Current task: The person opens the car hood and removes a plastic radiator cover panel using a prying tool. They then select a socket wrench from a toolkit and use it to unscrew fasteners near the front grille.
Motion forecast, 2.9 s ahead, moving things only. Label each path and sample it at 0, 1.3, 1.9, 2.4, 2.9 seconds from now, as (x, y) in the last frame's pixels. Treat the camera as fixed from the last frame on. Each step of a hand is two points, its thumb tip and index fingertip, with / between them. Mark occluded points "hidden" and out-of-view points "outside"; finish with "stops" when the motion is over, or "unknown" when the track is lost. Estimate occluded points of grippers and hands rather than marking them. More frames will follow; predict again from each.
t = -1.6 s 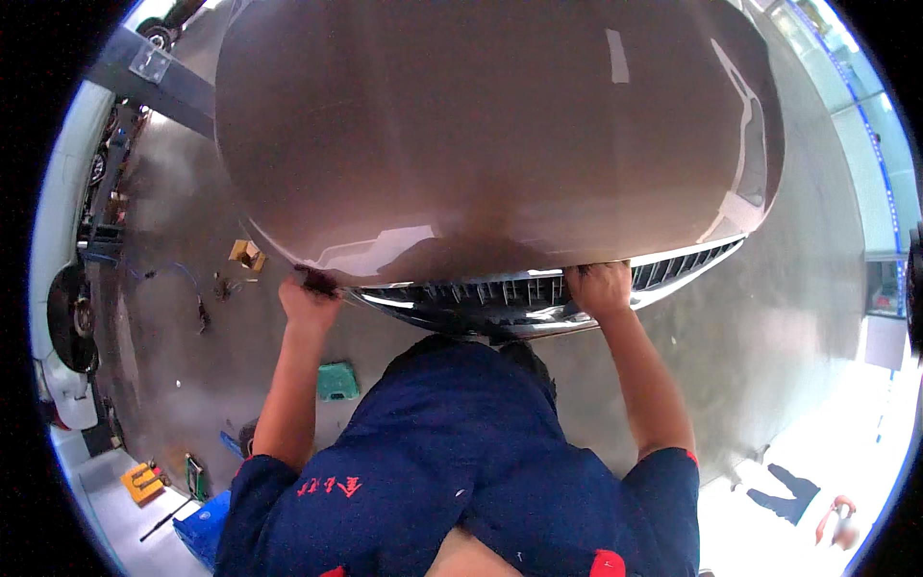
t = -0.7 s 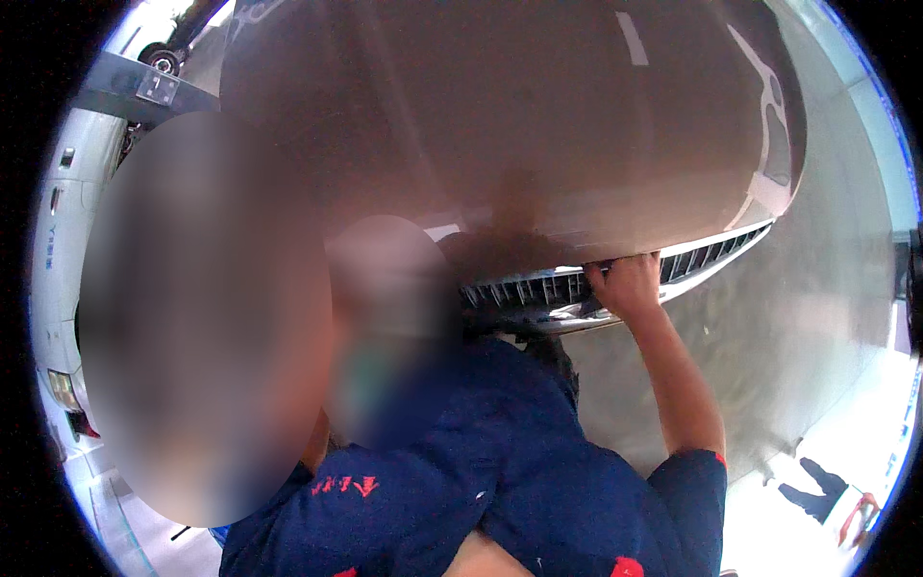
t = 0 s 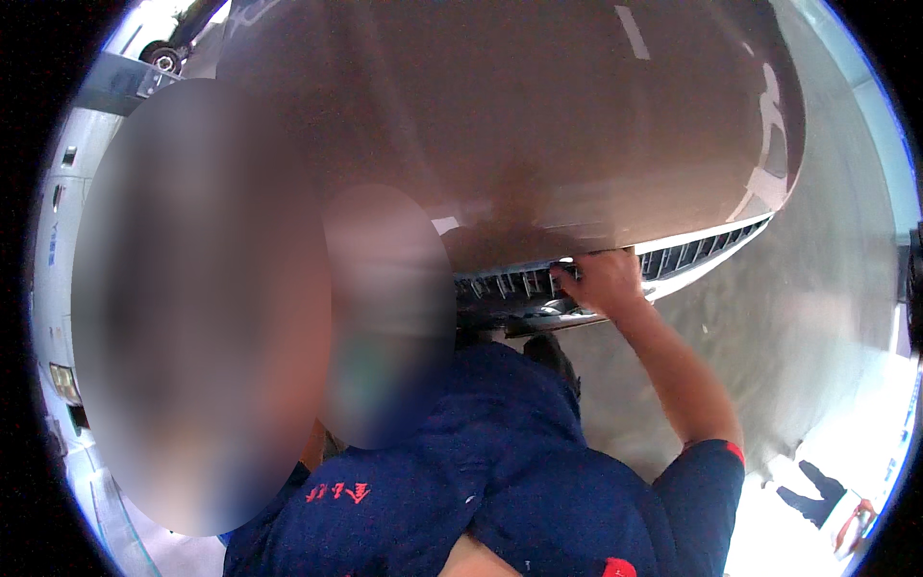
left hand: (305, 269)/(318, 256) (62, 332)/(73, 278) (114, 110)/(126, 88) (187, 76)/(196, 64) (211, 58)/(217, 50)

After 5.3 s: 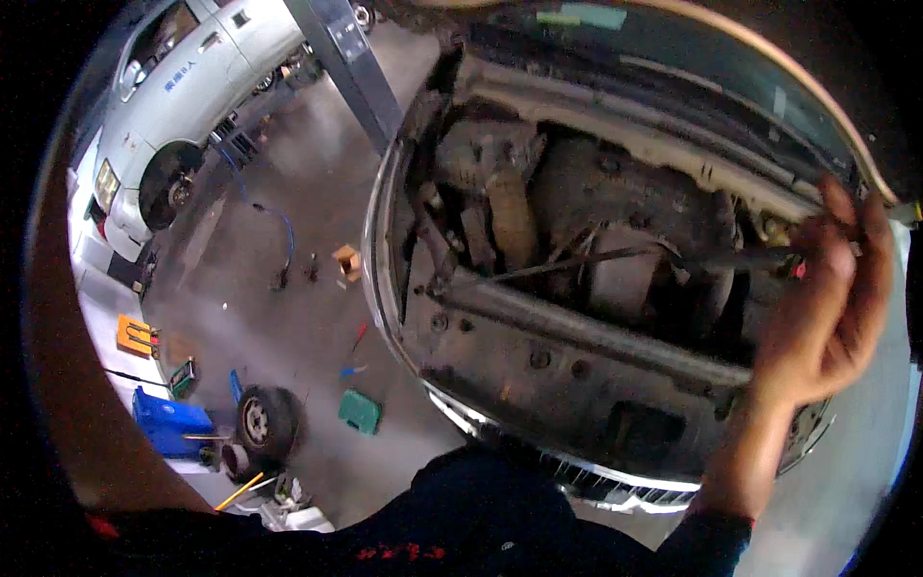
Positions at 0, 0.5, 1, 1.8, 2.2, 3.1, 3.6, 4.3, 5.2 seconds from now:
black hood prop rod with yellow tip: (635, 254) (350, 49) (351, 48) (388, 121) (408, 148) (399, 179) stops
right hand: (838, 244)/(858, 188) (302, 25)/(286, 9) (318, 36)/(303, 34) (332, 55)/(322, 35) (346, 44)/(329, 23) (462, 477)/(467, 466) (387, 394)/(390, 390) (377, 401)/(383, 406) (360, 382)/(370, 387)

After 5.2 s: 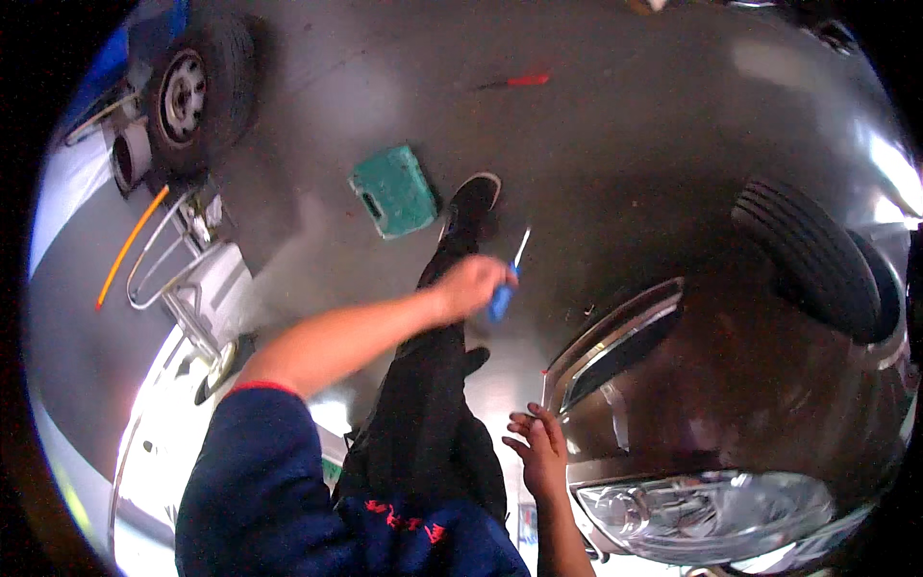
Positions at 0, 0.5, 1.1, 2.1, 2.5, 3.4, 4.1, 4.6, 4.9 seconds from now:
blue-handled prying tool: (509, 281) (520, 552) (611, 572) (719, 522) (724, 528) (716, 540) (717, 527) (684, 557) (675, 572)
left hand: (501, 279)/(510, 288) (491, 559)/(505, 554) (576, 564)/(584, 559) (744, 503)/(762, 487) (744, 505)/(760, 488) (746, 511)/(761, 499) (746, 515)/(758, 504) (685, 551)/(697, 541) (668, 543)/(678, 533)
right hand: (533, 424)/(529, 408) (489, 528)/(506, 512) (601, 574)/(607, 565) (711, 540)/(722, 529) (715, 547)/(723, 538) (703, 546)/(703, 538) (708, 541)/(719, 532) (676, 567)/(685, 564) outside/(669, 576)

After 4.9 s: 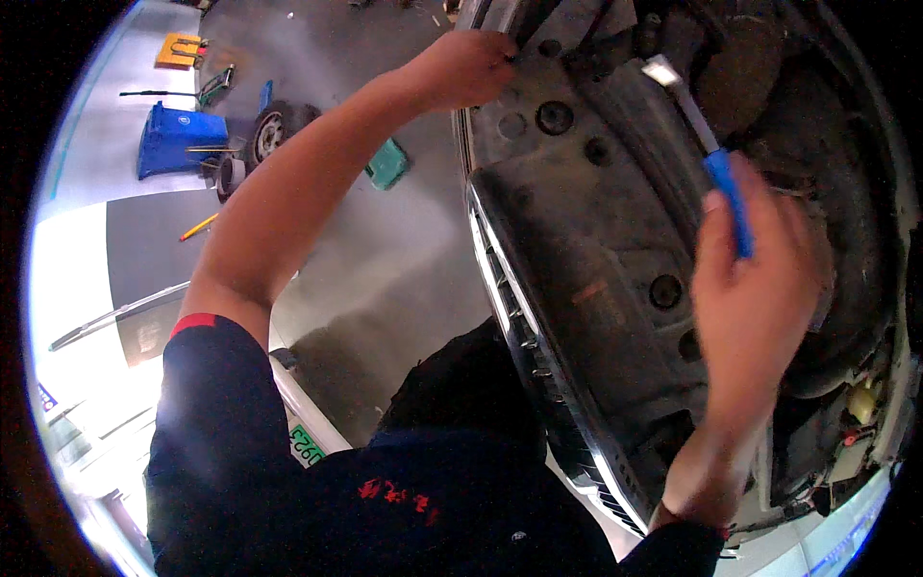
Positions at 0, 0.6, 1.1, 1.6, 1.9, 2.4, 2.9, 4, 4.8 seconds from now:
blue-handled prying tool: (711, 151) (572, 247) (608, 295) (696, 484) (691, 488) (775, 448) (773, 409) (754, 519) (758, 522)
long dark plastic radiator cover panel: (649, 339) (649, 339) (649, 339) (649, 339) (649, 339) (690, 423) (677, 386) (691, 451) (691, 463)
left hand: (505, 64)/(510, 55) (501, 75)/(495, 69) (508, 33)/(491, 35) (602, 131)/(609, 104) (637, 419)/(633, 399) (614, 435)/(611, 417) (602, 414)/(595, 399) (622, 442)/(618, 423) (620, 446)/(659, 415)
right hand: (714, 210)/(725, 184) (599, 274)/(607, 264) (622, 337)/(635, 317) (691, 496)/(703, 497) (687, 494)/(697, 494) (768, 453)/(778, 447) (760, 426)/(770, 407) (740, 527)/(752, 521) (742, 528)/(752, 526)

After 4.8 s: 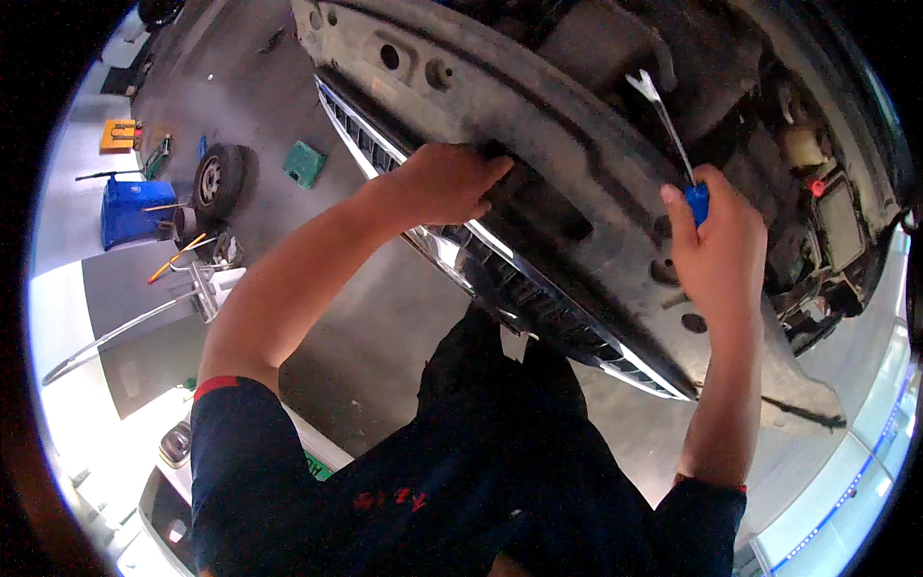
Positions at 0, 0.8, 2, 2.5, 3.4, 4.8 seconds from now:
blue-handled prying tool: (688, 173) (687, 152) (802, 188) (731, 161) (207, 100) (332, 220)
long dark plastic radiator cover panel: (562, 180) (561, 171) (601, 161) (552, 119) (338, 109) (257, 257)
left hand: (483, 205)/(505, 159) (466, 181)/(475, 167) (454, 246)/(440, 216) (396, 284)/(386, 248) (313, 383)/(336, 368) (193, 304)/(198, 293)
right hand: (673, 191)/(691, 193) (671, 171)/(691, 166) (771, 199)/(789, 193) (681, 188)/(712, 186) (195, 121)/(214, 109) (328, 234)/(330, 238)

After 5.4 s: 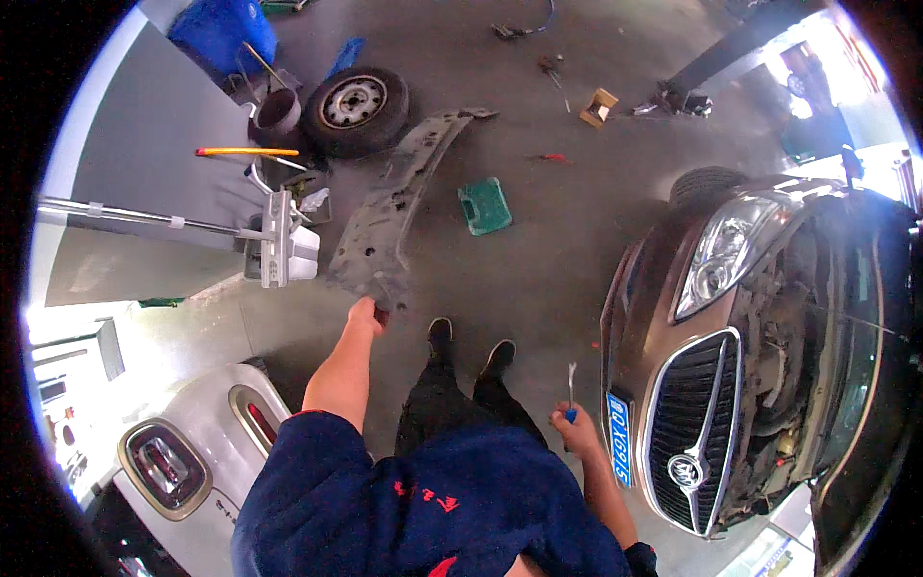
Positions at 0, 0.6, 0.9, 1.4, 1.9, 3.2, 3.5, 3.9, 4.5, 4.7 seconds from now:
blue-handled prying tool: (571, 401) (585, 438) (575, 439) (593, 433) (643, 318) (516, 245) (504, 243) (508, 226) (513, 231) (514, 235)
long dark plastic radiator cover panel: (392, 202) (403, 186) stops
left hand: (364, 296)/(369, 298) (366, 324)/(371, 327) (450, 357)/(451, 360) (475, 340)/(469, 340) (593, 261)/(589, 262) (471, 224)/(469, 228) (463, 206)/(455, 195) (461, 203)/(449, 205) (463, 210)/(452, 217) (467, 214)/(453, 220)
right hand: (552, 416)/(556, 410) (574, 448)/(579, 446) (562, 449)/(564, 446) (587, 442)/(588, 444) (643, 331)/(644, 326) (507, 240)/(509, 245) (496, 236)/(497, 242) (508, 222)/(510, 225) (512, 220)/(511, 224) (505, 226)/(507, 229)

